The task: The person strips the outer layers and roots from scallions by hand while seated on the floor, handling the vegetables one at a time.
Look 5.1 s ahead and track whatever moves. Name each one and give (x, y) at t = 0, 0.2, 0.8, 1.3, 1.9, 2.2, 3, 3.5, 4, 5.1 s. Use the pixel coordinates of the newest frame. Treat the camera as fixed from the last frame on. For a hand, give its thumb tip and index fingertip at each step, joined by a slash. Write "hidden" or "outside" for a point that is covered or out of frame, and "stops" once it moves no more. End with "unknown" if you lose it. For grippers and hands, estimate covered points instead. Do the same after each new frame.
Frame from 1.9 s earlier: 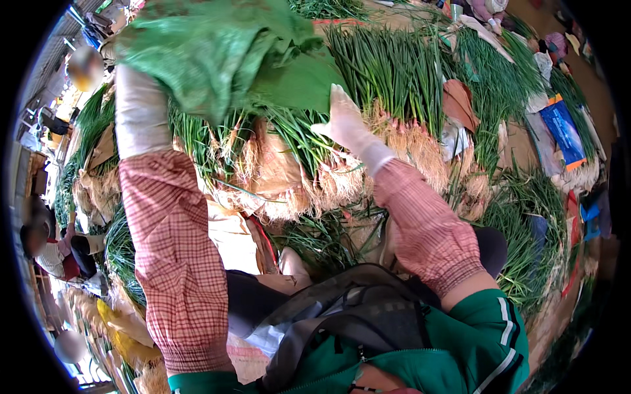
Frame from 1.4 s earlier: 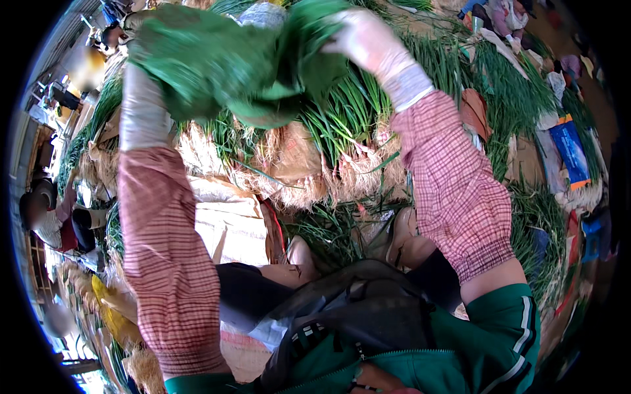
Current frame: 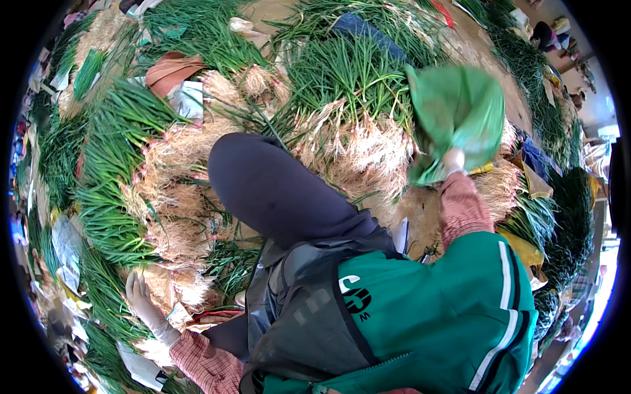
green plastic sack: (456, 118) (460, 142) (379, 210) hidden hidden hidden hidden hidden hidden hidden
bunch of scallions: hidden hidden hidden (142, 242) (156, 270) (164, 267) (167, 272) (161, 283) (170, 272) (166, 274)
left hand: (133, 285)/(131, 274) (137, 285)/(136, 274) (146, 277)/(141, 273) (172, 222)/(168, 223) (185, 262)/(188, 250) (199, 261)/(207, 256) (198, 269)/(207, 266) (186, 282)/(183, 272) (192, 267)/(196, 263) (176, 279)/(178, 271)
right hand: (447, 158)/(449, 158) (441, 181)/(442, 182) (199, 75)/(187, 61) (169, 155)/(146, 173) (189, 249)/(189, 241) (188, 259)/(192, 261) (188, 266)/(192, 265) (181, 247)/(185, 239) (186, 257)/(188, 258) (202, 253)/(205, 254)

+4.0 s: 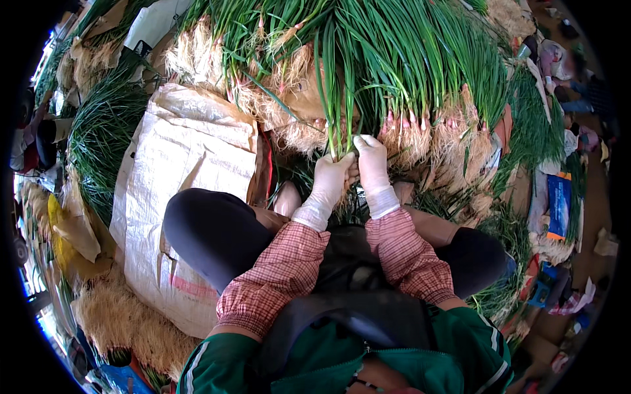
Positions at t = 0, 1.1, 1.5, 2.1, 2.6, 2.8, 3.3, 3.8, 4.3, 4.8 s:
bunch of scallions: (337, 110) (342, 109) (329, 101) (329, 102) (347, 106) (347, 111) (352, 112) (340, 120) (336, 131) (251, 155)
left hand: (352, 151)/(357, 156) (363, 143)/(370, 145) (353, 136)/(362, 126) (353, 135)/(367, 128) (375, 149)/(378, 147) (374, 151)/(375, 150) (378, 158)/(376, 158) (355, 168)/(361, 160) (344, 180)/(357, 171) (211, 303)/(275, 214)
right hand: (356, 138)/(352, 138) (359, 158)/(354, 159) (408, 97)/(410, 100) (378, 182)/(377, 175) (382, 154)/(387, 160) (376, 146)/(385, 151) (387, 144)/(378, 144) (378, 142)/(366, 148) (358, 151)/(366, 143) (349, 184)/(353, 185)

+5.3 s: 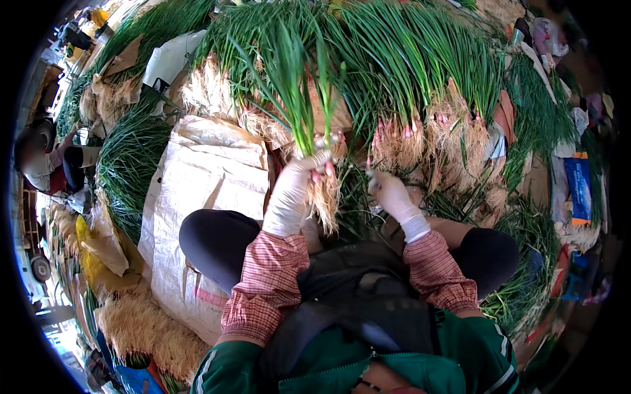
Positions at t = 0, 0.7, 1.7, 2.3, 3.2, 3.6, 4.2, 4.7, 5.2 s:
bunch of scallions: (304, 113) (322, 117) (346, 113) (358, 119) (275, 95) (323, 113) (347, 122) (344, 120) (338, 121)
left hand: (326, 151)/(333, 146) (346, 156)/(347, 156) (373, 143)/(377, 138) (379, 157)/(381, 161) (288, 159)/(305, 114) (351, 152)/(356, 152) (376, 163)/(371, 170) (362, 158)/(362, 162) (361, 155)/(365, 151)
right hand: (372, 186)/(371, 174) (368, 163)/(368, 151) (407, 134)/(412, 137) (391, 138)/(386, 139) (409, 132)/(412, 133) (385, 193)/(387, 191) (386, 149)/(390, 130) (388, 156)/(391, 153) (384, 175)/(384, 176)

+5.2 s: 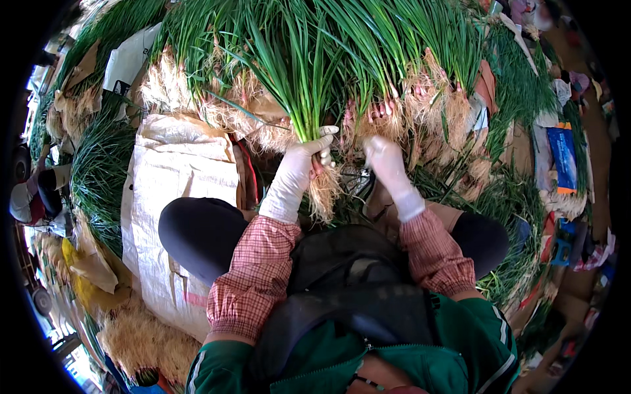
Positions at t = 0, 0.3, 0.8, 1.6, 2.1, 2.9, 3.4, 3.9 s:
bunch of scallions: (303, 103) (310, 105) (310, 106) (311, 108) (289, 102) (274, 97) (301, 109) (299, 95)
left hand: (331, 138)/(335, 133) (338, 147)/(333, 149) (333, 149)/(329, 147) (336, 149)/(334, 150) (317, 130)/(322, 132) (314, 127)/(320, 133) (331, 144)/(329, 152) (325, 138)/(328, 137)
right hand: (359, 155)/(359, 156) (338, 164)/(346, 169) (347, 128)/(344, 116) (344, 128)/(340, 130) (367, 127)/(371, 128) (357, 110)/(365, 109) (351, 127)/(341, 127) (365, 152)/(366, 154)

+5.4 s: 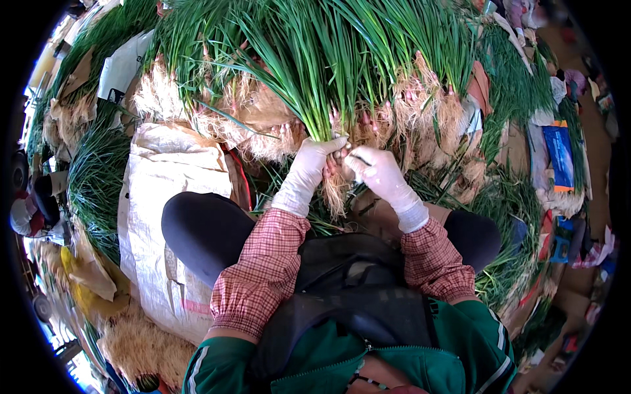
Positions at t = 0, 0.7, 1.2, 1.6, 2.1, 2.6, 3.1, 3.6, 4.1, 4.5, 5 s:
bunch of scallions: (314, 103) (306, 108) (312, 109) (309, 109) (284, 97) (272, 104) (293, 112) (287, 114) (303, 112) (301, 115) (261, 111)
left hand: (343, 138)/(342, 147) (329, 148)/(328, 154) (332, 149)/(330, 151) (334, 148)/(333, 155) (310, 137)/(311, 140) (299, 135)/(308, 125) (324, 154)/(321, 157) (320, 148)/(316, 160) (335, 153)/(335, 154) (329, 158)/(330, 161) (291, 141)/(299, 139)
right hand: (355, 151)/(359, 156) (352, 132)/(357, 144) (333, 157)/(336, 159) (347, 146)/(348, 150) (367, 131)/(367, 134) (388, 132)/(378, 134) (325, 133)/(325, 133) (340, 141)/(334, 144) (346, 165)/(345, 163) (331, 142)/(326, 143) (348, 109)/(354, 112)

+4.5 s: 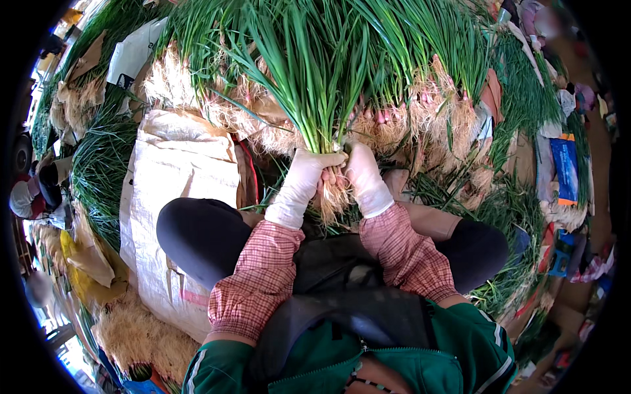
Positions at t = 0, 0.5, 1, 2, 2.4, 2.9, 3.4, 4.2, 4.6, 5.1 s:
bunch of scallions: (317, 110) (279, 103) (299, 111) (297, 112) (279, 100) (244, 99) (266, 98) (286, 108) (280, 107) (286, 111)
left hand: (343, 155)/(345, 158) (308, 135)/(315, 134) (331, 148)/(332, 146) (333, 152)/(333, 150) (294, 143)/(308, 144) (261, 143)/(274, 127) (292, 137)/(300, 135) (313, 144)/(320, 147) (312, 138)/(318, 140) (317, 146)/(319, 143)
right hand: (345, 140)/(340, 140) (365, 108)/(370, 112) (344, 133)/(345, 139) (329, 125)/(330, 130) (438, 41)/(417, 36) (330, 194)/(324, 183) (351, 119)/(354, 109) (328, 148)/(326, 146) (340, 142)/(352, 138) (325, 123)/(319, 129)

